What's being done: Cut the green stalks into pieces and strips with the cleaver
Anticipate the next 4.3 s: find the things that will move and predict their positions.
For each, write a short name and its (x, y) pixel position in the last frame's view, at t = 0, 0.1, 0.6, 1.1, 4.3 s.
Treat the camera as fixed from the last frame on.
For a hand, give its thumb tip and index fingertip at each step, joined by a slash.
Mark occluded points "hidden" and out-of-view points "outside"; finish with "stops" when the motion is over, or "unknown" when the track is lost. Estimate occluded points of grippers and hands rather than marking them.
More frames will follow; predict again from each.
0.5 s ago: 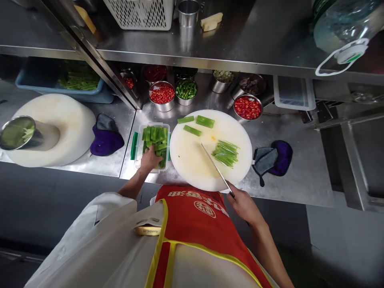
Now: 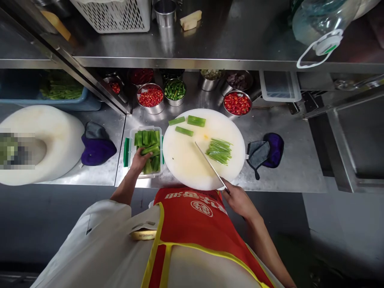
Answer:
steel cleaver with black handle: (212, 167) (212, 167) (212, 166) (207, 171) (194, 171)
handful of green stalk pieces: (150, 150) (150, 149) (147, 144) hidden (179, 132)
left hand: (153, 153)/(146, 150) (152, 150)/(146, 149) (148, 144)/(142, 142) unknown
right hand: (223, 189)/(216, 177) (223, 189)/(215, 176) (222, 189)/(215, 175) (218, 195)/(211, 192) (204, 194)/(199, 190)

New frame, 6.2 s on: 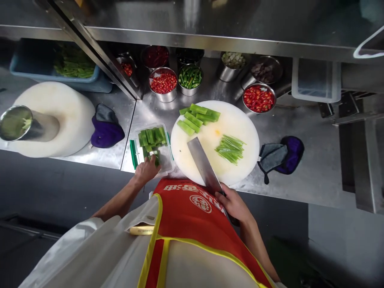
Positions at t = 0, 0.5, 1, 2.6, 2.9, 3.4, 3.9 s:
steel cleaver with black handle: (206, 169) (207, 168) (208, 167) (207, 170) (208, 170) (208, 171) (251, 182)
flat green stalk piece: hidden hidden (162, 158) (191, 121) stops
long green stalk piece: hidden hidden hidden (142, 137) (141, 137) (185, 114) (199, 117)
left hand: (162, 165)/(155, 155) (165, 157)/(161, 147) (164, 159)/(163, 152) unknown
right hand: (216, 191)/(210, 188) (215, 192)/(210, 187) (215, 192)/(210, 188) (217, 195)/(210, 190) (217, 194)/(211, 189) (216, 197)/(210, 190) (252, 208)/(251, 210)

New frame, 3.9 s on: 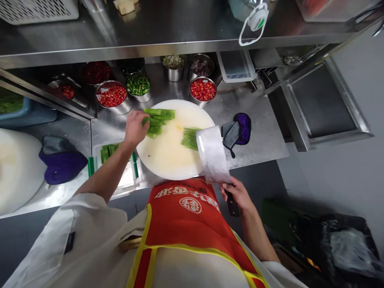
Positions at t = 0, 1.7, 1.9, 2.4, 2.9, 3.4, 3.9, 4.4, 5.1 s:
steel cleaver with black handle: (216, 162) (169, 177) (149, 183) (172, 172) (210, 154) (220, 147) (219, 144) (207, 147) (202, 148)
pile of thin green strips: (191, 138) (138, 173) (118, 179) (127, 173) (123, 172) (122, 178) stops
flat green stalk piece: (155, 126) (155, 126) (155, 126) (155, 126) (155, 126) (147, 125) (187, 142) (187, 141) (191, 143)
left hand: (150, 123)/(150, 120) (142, 167)/(122, 166) (128, 174)/(113, 168) (132, 174)/(117, 169) (130, 177)/(119, 176) (159, 133)/(139, 126) (193, 147)/(183, 139) (192, 149)/(193, 147) (192, 148)/(193, 145)
right hand: (222, 183)/(223, 185) (178, 185)/(177, 182) (158, 188)/(158, 185) (188, 182)/(187, 179) (226, 167)/(226, 166) (233, 162)/(232, 161) (232, 160)/(232, 158) (227, 158)/(219, 155) (224, 159)/(220, 160)

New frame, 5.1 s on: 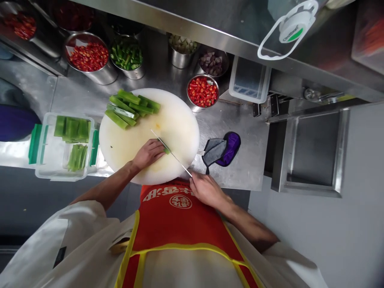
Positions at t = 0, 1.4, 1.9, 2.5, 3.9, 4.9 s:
right hand: (191, 180)/(188, 178) (186, 172)/(184, 170) (191, 179)/(189, 178) (190, 176)/(189, 176) (187, 172)/(186, 173) (194, 178)/(194, 180)

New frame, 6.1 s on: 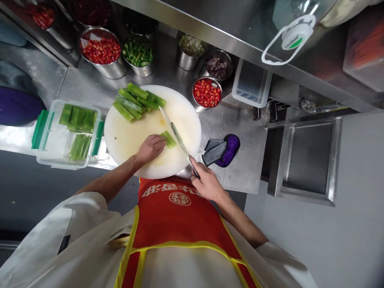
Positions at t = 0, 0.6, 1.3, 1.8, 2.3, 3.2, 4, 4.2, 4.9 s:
steel cleaver with black handle: (179, 140) (172, 152) (173, 156) (172, 157) (167, 160) (193, 185) (188, 175) (188, 175) (193, 166)
flat green stalk piece: (169, 140) (170, 146) (169, 146) (168, 144) (170, 140) (170, 139) (168, 139) (167, 140) (183, 124)
left hand: (164, 147)/(169, 144) (167, 156)/(170, 156) (163, 149)/(169, 145) (163, 151)/(170, 146) (165, 146)/(172, 141) (167, 143)/(174, 137) (162, 142)/(166, 137) (160, 143)/(165, 139) (178, 125)/(182, 122)
right hand: (193, 176)/(186, 157) (184, 183)/(173, 171) (178, 188)/(170, 171) (180, 187)/(171, 173) (174, 189)/(166, 177) (198, 234)/(190, 212) (187, 214)/(187, 194) (186, 212)/(187, 191) (186, 192)/(191, 174)

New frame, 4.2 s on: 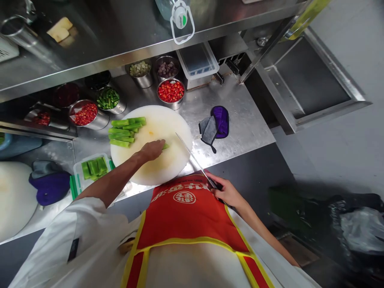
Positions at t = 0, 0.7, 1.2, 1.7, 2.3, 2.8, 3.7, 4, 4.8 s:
steel cleaver with black handle: (196, 161) (192, 150) (185, 145) (184, 143) (184, 142) (180, 144) (190, 141) (191, 138) (192, 134)
flat green stalk piece: (164, 146) (169, 126) (169, 126) (169, 126) (169, 126) (169, 127) hidden hidden (167, 127)
left hand: (160, 151)/(163, 146) (165, 129)/(168, 125) (164, 128)/(166, 127) (165, 127)/(167, 126) (169, 130)/(169, 130) (168, 131)/(171, 125) (169, 130)/(169, 122) (172, 127)/(168, 118) (172, 131)/(163, 122)
right hand: (211, 191)/(203, 174) (198, 173)/(195, 158) (188, 168)/(188, 153) (187, 168)/(187, 153) (188, 168)/(187, 153) (181, 169)/(180, 155) (197, 163)/(192, 152) (203, 159)/(196, 151) (206, 155)/(202, 153)

